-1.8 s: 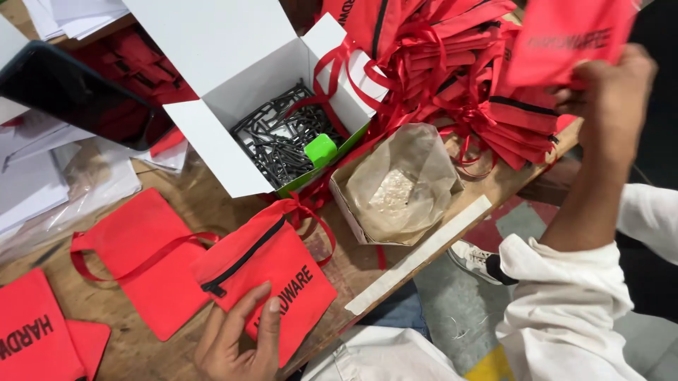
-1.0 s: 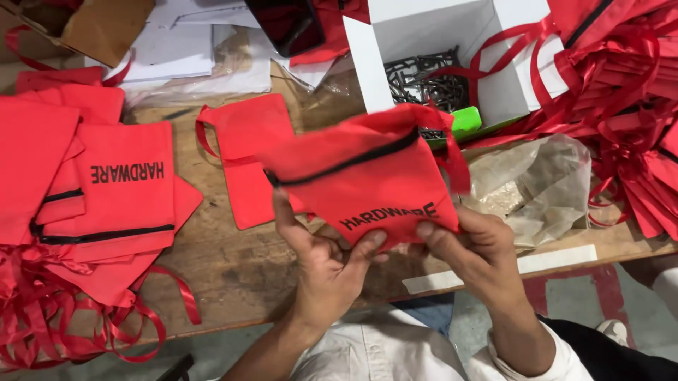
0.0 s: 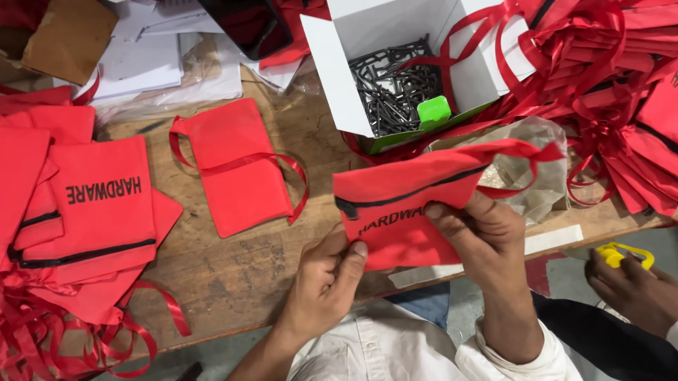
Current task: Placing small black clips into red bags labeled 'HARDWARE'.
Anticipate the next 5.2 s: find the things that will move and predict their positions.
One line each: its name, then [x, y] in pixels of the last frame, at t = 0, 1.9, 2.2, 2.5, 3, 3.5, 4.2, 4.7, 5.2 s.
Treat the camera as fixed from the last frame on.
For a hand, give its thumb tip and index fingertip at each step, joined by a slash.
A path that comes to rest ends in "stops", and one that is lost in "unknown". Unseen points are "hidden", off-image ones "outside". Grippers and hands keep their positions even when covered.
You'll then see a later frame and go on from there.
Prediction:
red HARDWARE zipper pouch: [237, 167] [229, 159] [219, 142] [313, 221] [281, 239] [265, 236] [276, 239] [274, 244] [273, 247]
left hand: [360, 245]/[372, 242] [251, 180]/[200, 149] [242, 190]/[215, 153] [241, 227]/[249, 202] [292, 200]/[289, 174] [320, 210]/[319, 194] [315, 267]/[317, 248] [331, 243]/[314, 240] [308, 244]/[301, 242]

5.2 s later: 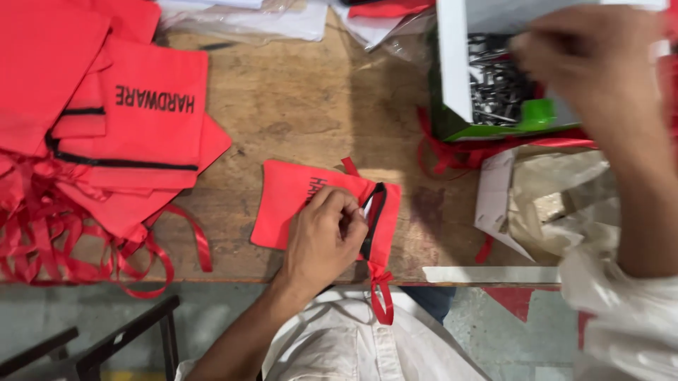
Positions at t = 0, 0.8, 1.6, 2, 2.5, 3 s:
red HARDWARE zipper pouch: [321, 206] [336, 205] [335, 199] [333, 202] [338, 184] [339, 175]
left hand: [358, 214]/[352, 210] [344, 211]/[344, 216] [327, 196]/[323, 194] [325, 206]/[316, 199] [351, 227]/[356, 206] [357, 247]/[357, 234]
right hand: [526, 54]/[524, 48] [398, 236]/[370, 200] [378, 245]/[363, 225] [372, 267]/[358, 243] [408, 240]/[393, 215] [372, 247]/[371, 227]

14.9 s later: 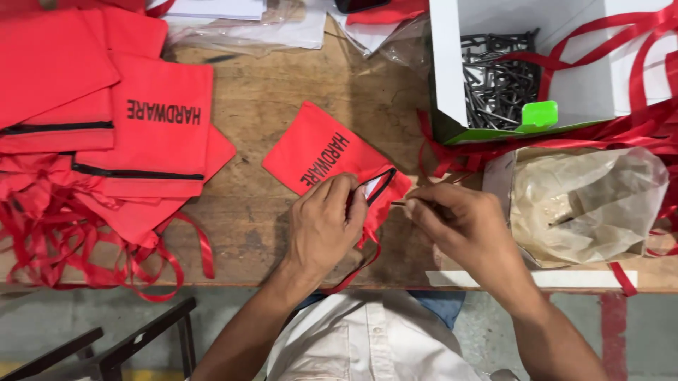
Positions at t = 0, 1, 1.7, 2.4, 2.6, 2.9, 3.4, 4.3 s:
red HARDWARE zipper pouch: [334, 169] [347, 162] [328, 176] stops
small cardboard box: [572, 210] [572, 210] [569, 206] [556, 215] [550, 217] [545, 225] [541, 227] [544, 238]
translucent plastic liner bag: [586, 204] [586, 204] [587, 200] [577, 205] [572, 213] [562, 225] [558, 229] [549, 243]
left hand: [360, 191]/[353, 187] [370, 183]/[362, 177] [402, 215]/[395, 203] [521, 269]/[557, 247] [495, 264]/[521, 252] [474, 264]/[506, 260] [486, 269]/[508, 264] [478, 266]/[496, 259]
right hand: [412, 209]/[410, 203] [385, 189]/[388, 178] [571, 267]/[572, 229] [537, 293]/[536, 256] [557, 294]/[552, 256] [585, 274]/[605, 236] [556, 276]/[580, 245] [548, 317]/[554, 317]

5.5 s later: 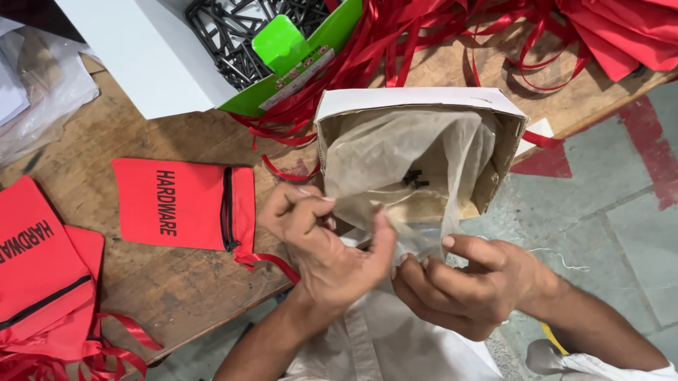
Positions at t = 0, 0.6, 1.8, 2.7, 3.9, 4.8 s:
small cardboard box: [418, 157] [412, 156] [404, 155] [374, 153] stops
translucent plastic liner bag: [411, 175] [403, 177] [409, 156] [394, 156] [386, 156] [398, 147]
left hand: [380, 218]/[317, 202] [336, 216]/[380, 207] [342, 213]/[347, 219] [342, 216]/[343, 216] [337, 216]/[340, 215] [339, 219]/[338, 212]
right hand: [417, 270]/[401, 272] [421, 270]/[401, 272] [384, 185]/[360, 163] [408, 178]/[362, 161] [389, 170]/[372, 141] [418, 177]/[404, 167]

